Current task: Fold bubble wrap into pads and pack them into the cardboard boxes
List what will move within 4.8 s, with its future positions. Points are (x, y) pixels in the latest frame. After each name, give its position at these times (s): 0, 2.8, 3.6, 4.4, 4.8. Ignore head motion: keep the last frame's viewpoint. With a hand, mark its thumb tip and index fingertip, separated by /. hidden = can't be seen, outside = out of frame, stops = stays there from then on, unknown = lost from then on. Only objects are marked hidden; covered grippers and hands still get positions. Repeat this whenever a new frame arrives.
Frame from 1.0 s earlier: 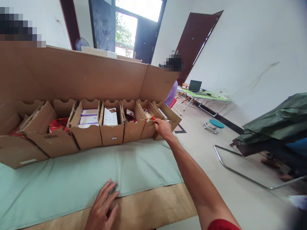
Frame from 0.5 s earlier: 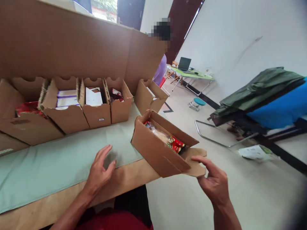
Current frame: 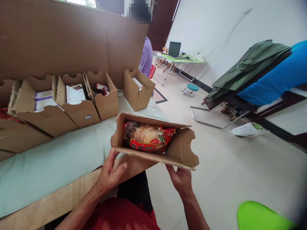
cardboard box with orange-red snack bag: (153, 142) (148, 104) stops
bubble wrap sheet: hidden outside (90, 160) (83, 160) (89, 152)
left hand: (126, 158)/(120, 140) outside (65, 161)/(65, 151) (40, 176)/(50, 163) (40, 194)/(55, 186)
right hand: (165, 159)/(167, 151) (59, 193)/(58, 187) (104, 151)/(103, 150) (100, 146)/(103, 150) (101, 123)/(103, 128)

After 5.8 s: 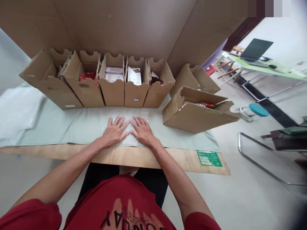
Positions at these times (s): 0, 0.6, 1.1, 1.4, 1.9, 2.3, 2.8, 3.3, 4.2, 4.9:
bubble wrap sheet: (128, 129) (124, 134) (122, 133) (124, 133) (124, 130) (128, 128) (126, 129) (130, 138) (131, 140) (125, 136)
left hand: (127, 132)/(128, 122) (126, 145)/(125, 132) (124, 145)/(124, 134) (132, 130)/(134, 122) (123, 137)/(122, 126) (110, 141)/(113, 133) (108, 146)/(113, 140) (110, 136)/(110, 138) (110, 128)/(110, 130) (109, 161)/(124, 145)
right hand: (130, 131)/(130, 120) (132, 137)/(130, 127) (135, 140)/(133, 130) (134, 141)/(132, 131) (129, 129)/(128, 120) (155, 142)/(150, 135) (146, 142)/(141, 142) (149, 144)/(150, 147) (148, 142)/(149, 143) (133, 147)/(131, 146)

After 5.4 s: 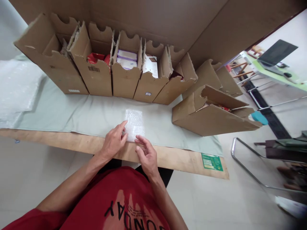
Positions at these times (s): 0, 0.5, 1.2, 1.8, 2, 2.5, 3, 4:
cardboard box with orange-red snack bag: (212, 112) (212, 112) (212, 112) (212, 112) (212, 112) (213, 118) (210, 118) (209, 124)
bubble wrap sheet: (134, 126) (133, 125) (133, 129) (149, 151) (161, 151) (279, 109) (233, 125) (237, 137)
left hand: (124, 133)/(127, 122) (127, 142)/(130, 135) (123, 132)/(122, 127) (144, 151)/(147, 152) (157, 150)/(162, 144) (209, 116)/(212, 118) (200, 124)/(208, 125) (185, 133)/(183, 116)
right hand: (137, 146)/(138, 135) (138, 139)/(132, 136) (136, 137)/(132, 131) (148, 157)/(150, 134) (167, 152)/(164, 149) (303, 113)/(298, 109) (241, 122)/(230, 120) (225, 143)/(225, 141)

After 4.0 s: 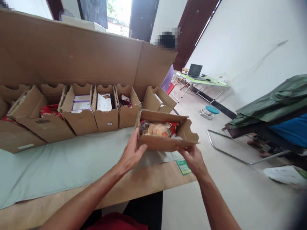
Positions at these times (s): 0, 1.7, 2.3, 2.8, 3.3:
cardboard box with orange-red snack bag: (166, 132) (158, 155) (158, 129) (149, 116) (146, 107)
left hand: (140, 150)/(137, 135) (133, 154)/(131, 138) (125, 157)/(127, 147) (124, 156)/(128, 150) (125, 157)/(129, 151)
right hand: (174, 145)/(176, 143) (167, 175)/(190, 158) (157, 142)/(181, 137) (144, 132)/(161, 125) (142, 127)/(148, 117)

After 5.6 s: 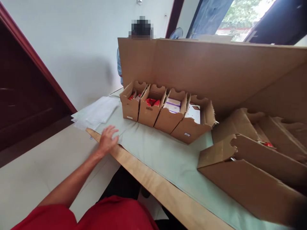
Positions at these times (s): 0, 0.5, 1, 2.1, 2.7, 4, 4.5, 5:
bubble wrap sheet: hidden (101, 110) (131, 137) (170, 180) (176, 184) (188, 197) (185, 197) (185, 200)
left hand: (117, 135)/(119, 131) (100, 116)/(101, 117) (129, 133)/(127, 135) outside (155, 178)/(159, 167) (163, 173)/(157, 173) (161, 169)/(159, 160) (161, 164)/(159, 165)

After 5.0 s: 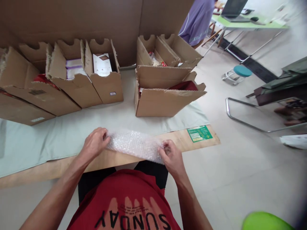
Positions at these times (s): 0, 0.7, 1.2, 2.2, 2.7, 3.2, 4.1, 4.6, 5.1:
cardboard box with dark red packet: (167, 93) (167, 93) (167, 93) (167, 93) (167, 93) (167, 93) (167, 94) (167, 93) (145, 125)
bubble wrap sheet: (135, 144) (127, 140) (124, 130) (120, 139) (116, 144) (139, 152) (164, 98) (174, 95) (154, 134)
left hand: (107, 135)/(106, 137) (118, 163)/(127, 153) (117, 140)/(113, 128) (111, 144)/(110, 136) (112, 150)/(112, 142) (133, 152)/(135, 144) (148, 106)/(155, 106) (143, 106)/(131, 87) (119, 138)/(117, 130)
right hand: (159, 148)/(159, 143) (135, 155)/(132, 155) (132, 147)/(133, 132) (127, 144)/(125, 138) (123, 148)/(120, 146) (142, 152)/(140, 151) (171, 95)/(163, 95) (205, 107)/(213, 94) (167, 136)/(167, 128)

